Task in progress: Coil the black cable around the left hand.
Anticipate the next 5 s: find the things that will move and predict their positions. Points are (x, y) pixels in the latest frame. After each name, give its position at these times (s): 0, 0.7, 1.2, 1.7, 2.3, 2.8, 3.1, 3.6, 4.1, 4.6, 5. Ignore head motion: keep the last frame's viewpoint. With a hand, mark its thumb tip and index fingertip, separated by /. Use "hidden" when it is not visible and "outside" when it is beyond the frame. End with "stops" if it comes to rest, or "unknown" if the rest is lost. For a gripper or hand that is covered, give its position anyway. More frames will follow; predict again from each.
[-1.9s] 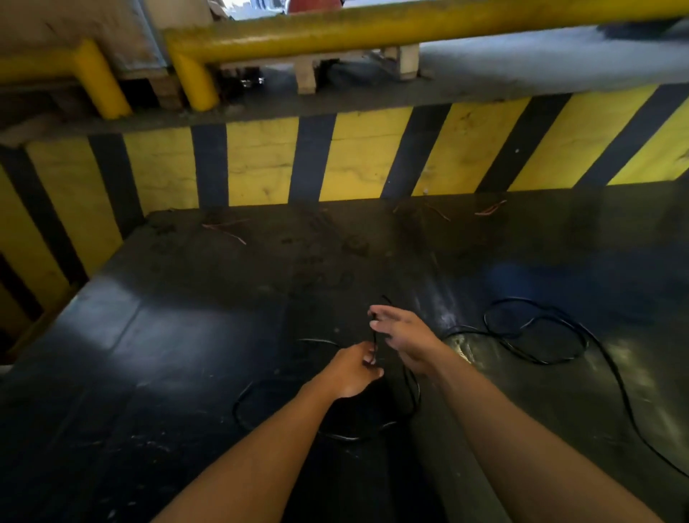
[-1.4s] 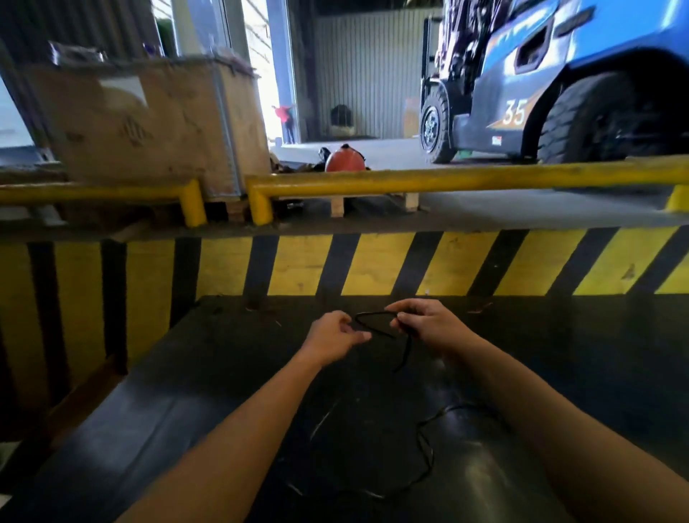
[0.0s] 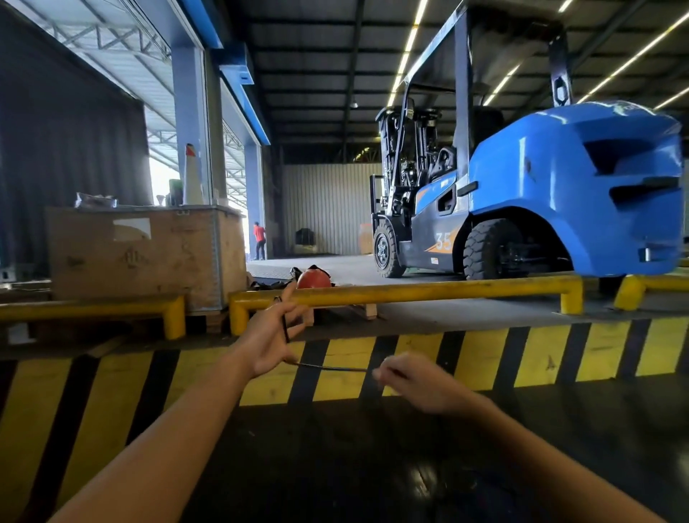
black cable: (328, 367) (315, 340) (328, 377) (302, 315) (322, 358) (268, 312) (301, 365) (290, 327) (336, 348) (309, 340) (339, 338)
left hand: (295, 302)/(297, 281) (316, 296)/(340, 286) (346, 348)/(361, 348) (292, 275)/(309, 265) (333, 324)/(359, 323) (277, 283)/(286, 276) (323, 338)/(341, 342) (292, 300)/(305, 294) (341, 319)/(366, 318) (319, 320)/(326, 320) (337, 308)/(362, 305)
right hand: (373, 369)/(375, 385) (327, 384)/(322, 395) (360, 324)/(370, 323) (331, 385)/(329, 402) (371, 291)/(373, 302) (352, 329)/(355, 341) (361, 283)/(366, 290) (346, 375)/(353, 389) (360, 316)/(359, 327) (357, 343)/(364, 353) (372, 325)/(371, 338)

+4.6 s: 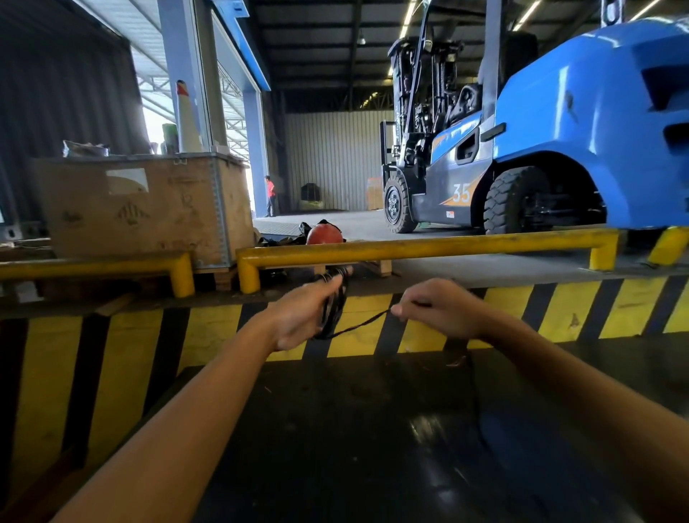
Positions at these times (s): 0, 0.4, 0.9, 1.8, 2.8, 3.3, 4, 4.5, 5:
black cable: (334, 304) (372, 301) (327, 324) (326, 333) (337, 369) (356, 285) (380, 385) (402, 381) (441, 486)
left hand: (344, 279)/(351, 279) (372, 266)/(402, 262) (342, 297)/(350, 307) (343, 305)/(350, 311) (360, 347)/(370, 351) (347, 248)/(378, 241) (391, 324)/(405, 391) (397, 309)/(399, 359) (448, 421)/(453, 451)
right hand: (392, 307)/(400, 319) (408, 286)/(406, 300) (396, 338)/(409, 351) (376, 341)/(378, 352) (386, 321)/(401, 321) (354, 412)/(353, 425) (409, 338)/(396, 356) (440, 363)/(417, 368) (466, 502)/(461, 473)

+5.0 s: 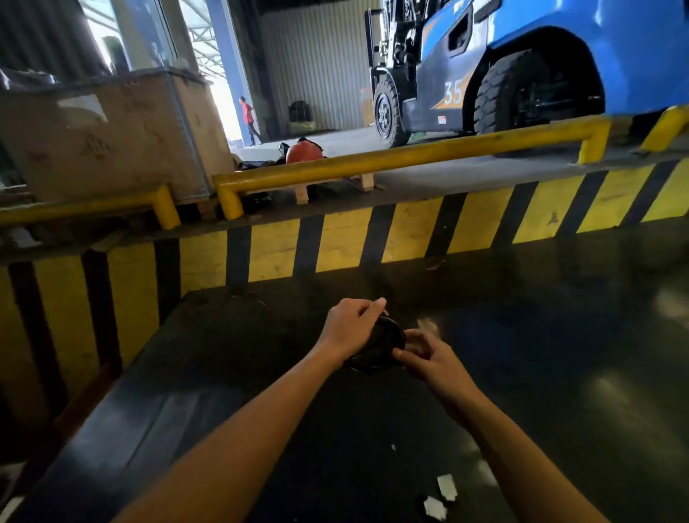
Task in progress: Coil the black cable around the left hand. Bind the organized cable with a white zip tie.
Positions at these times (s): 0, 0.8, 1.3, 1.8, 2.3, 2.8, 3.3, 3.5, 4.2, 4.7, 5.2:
black cable: (375, 345) (358, 423) (379, 343) (389, 321) (394, 317) (396, 318) (404, 308) (406, 305) (404, 275) (413, 279) (416, 287)
white tie with black strap: (447, 487) (451, 479) (429, 324) (424, 270) (428, 269) (438, 279) (451, 257) (455, 247) (438, 257) (439, 257) (434, 266)
left hand: (381, 297)/(387, 320) (371, 389)/(377, 397) (387, 306)/(392, 323) (396, 284)/(404, 284) (406, 273)/(407, 293) (410, 275)/(405, 294) (404, 267)/(408, 284) (399, 262)/(410, 277) (386, 243)/(396, 253) (399, 248)/(410, 255) (410, 249)/(421, 256)
right hand: (392, 354)/(394, 336) (449, 476)/(456, 484) (424, 323)/(421, 323) (413, 272)/(411, 273) (414, 270)/(410, 270) (419, 278)/(413, 277) (442, 255)/(436, 260) (451, 249)/(444, 252) (430, 264)/(425, 264) (429, 268)/(427, 268) (424, 278)/(422, 273)

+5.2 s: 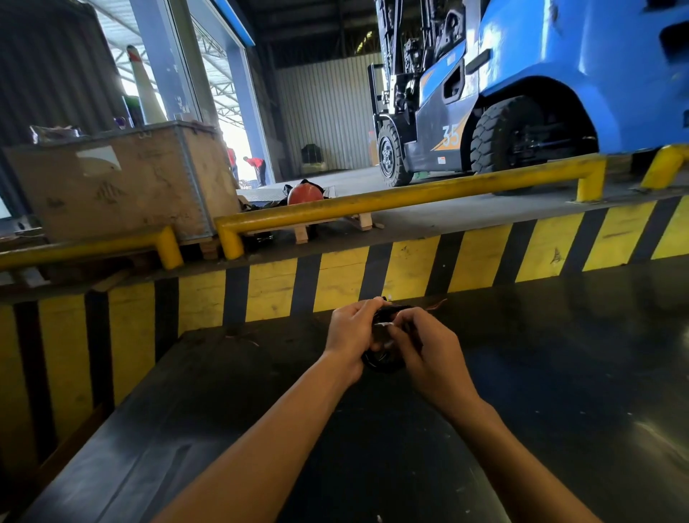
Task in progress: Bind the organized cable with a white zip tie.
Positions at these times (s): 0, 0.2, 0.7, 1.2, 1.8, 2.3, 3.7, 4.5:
black cable: (385, 339) (388, 343) (388, 348) (390, 358) (399, 421) outside (368, 386) (368, 365)
white tie with black strap: (385, 324) (399, 316) (405, 320) (402, 325) (426, 408) outside (386, 392) (386, 376)
white tie with black strap: hidden hidden hidden hidden outside outside (382, 354) (401, 314)
left hand: (381, 297)/(393, 304) (381, 300)/(394, 308) (384, 307)/(390, 305) (389, 313)/(394, 311) (387, 413)/(382, 391) (367, 509)/(359, 484) (376, 342)/(385, 357) (374, 321)/(383, 337)
right hand: (392, 329)/(390, 325) (408, 320)/(407, 319) (414, 315)/(414, 316) (410, 318)/(414, 316) (434, 404)/(436, 400) outside (381, 355)/(376, 347) (405, 315)/(407, 294)

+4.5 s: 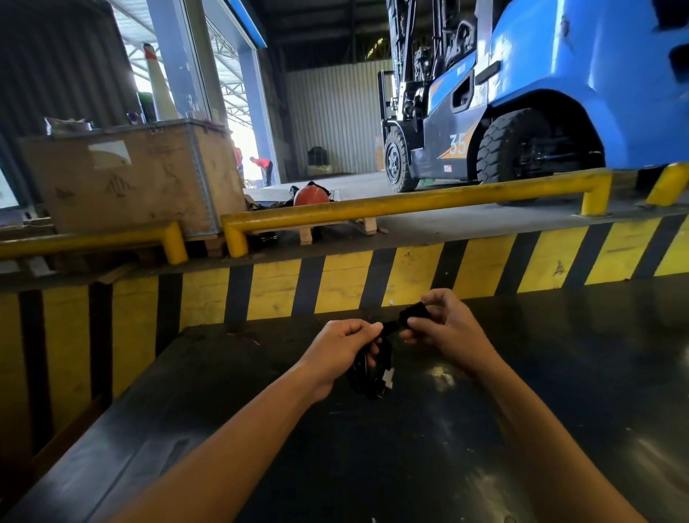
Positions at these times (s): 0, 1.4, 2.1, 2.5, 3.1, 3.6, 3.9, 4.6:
black cable: (371, 367) (389, 331) (397, 335) (392, 350) (380, 396) (389, 404) (380, 452) (379, 511)
white tie with black strap: (389, 377) (406, 356) (417, 356) (402, 372) (373, 431) (371, 433) (354, 457) (355, 513)
white tie with black strap: (409, 316) (415, 317) (389, 307) (402, 328) (396, 367) (412, 372) (405, 444) (403, 496)
left hand: (379, 323)/(388, 340) (382, 324)/(380, 307) (391, 331)/(393, 307) (390, 343)/(396, 307) (375, 383)/(394, 366) (377, 417)/(377, 411) (360, 448)/(350, 441) (359, 507)/(353, 495)
right hand: (410, 319)/(413, 299) (399, 310)/(408, 304) (400, 315)/(406, 317) (409, 334)/(401, 326) (392, 360)/(390, 358) (416, 369)/(418, 353) (409, 445)/(404, 445) (400, 507)/(411, 486)

